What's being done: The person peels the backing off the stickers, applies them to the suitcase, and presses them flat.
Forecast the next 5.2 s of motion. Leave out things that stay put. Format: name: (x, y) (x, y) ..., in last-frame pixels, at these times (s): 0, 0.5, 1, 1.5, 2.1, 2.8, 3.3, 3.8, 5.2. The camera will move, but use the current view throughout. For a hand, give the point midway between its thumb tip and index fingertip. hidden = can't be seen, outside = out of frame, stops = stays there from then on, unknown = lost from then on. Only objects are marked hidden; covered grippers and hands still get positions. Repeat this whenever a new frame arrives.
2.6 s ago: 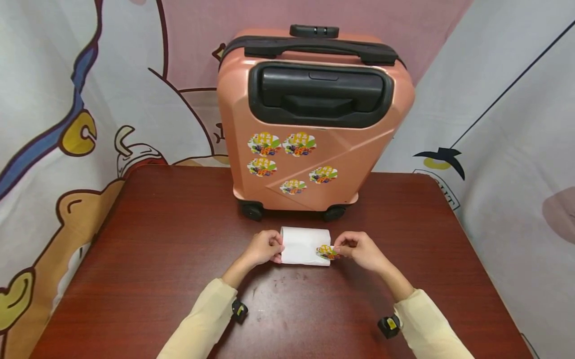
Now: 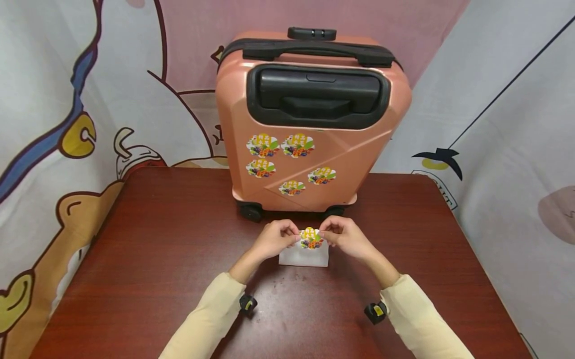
colorful fruit sticker: (310, 238) (311, 235) (314, 227) (317, 213) (320, 203) (323, 198) stops
left hand: (305, 238) (307, 233) (309, 226) (314, 213) (316, 202) (319, 200) (320, 197) stops
right hand: (327, 235) (329, 233) (331, 228) (334, 216) (338, 205) (337, 200) (335, 197) stops

